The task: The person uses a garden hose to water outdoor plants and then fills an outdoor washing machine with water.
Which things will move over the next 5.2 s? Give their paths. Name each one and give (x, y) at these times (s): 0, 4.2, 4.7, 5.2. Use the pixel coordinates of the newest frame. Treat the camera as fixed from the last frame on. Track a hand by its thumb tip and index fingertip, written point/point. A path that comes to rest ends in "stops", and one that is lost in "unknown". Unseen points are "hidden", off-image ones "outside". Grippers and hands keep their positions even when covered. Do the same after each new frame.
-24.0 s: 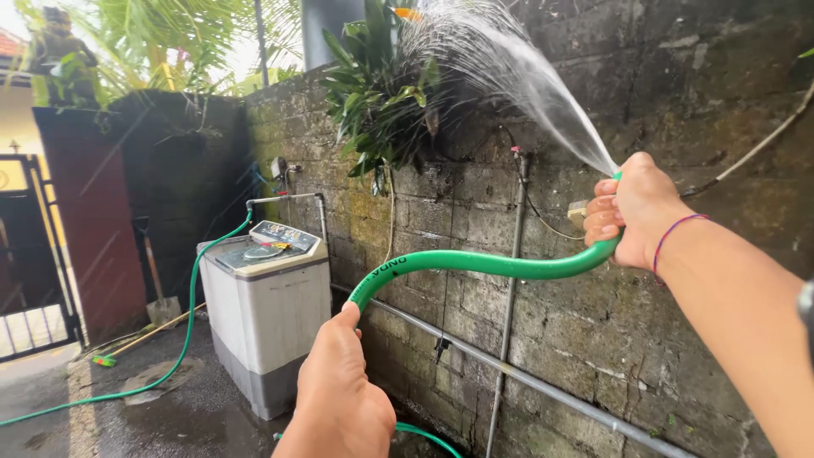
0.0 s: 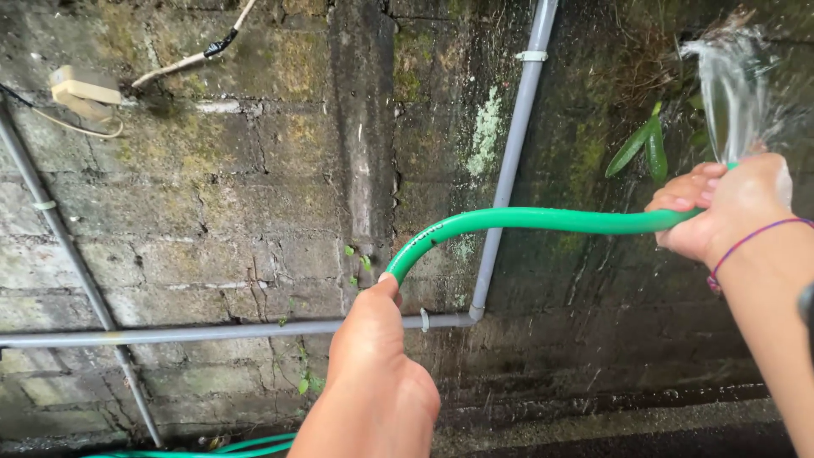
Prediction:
green garden hose: (528, 218) (241, 263) outside outside
right hand: (741, 168)/(725, 174) (376, 189)/(379, 198) unknown

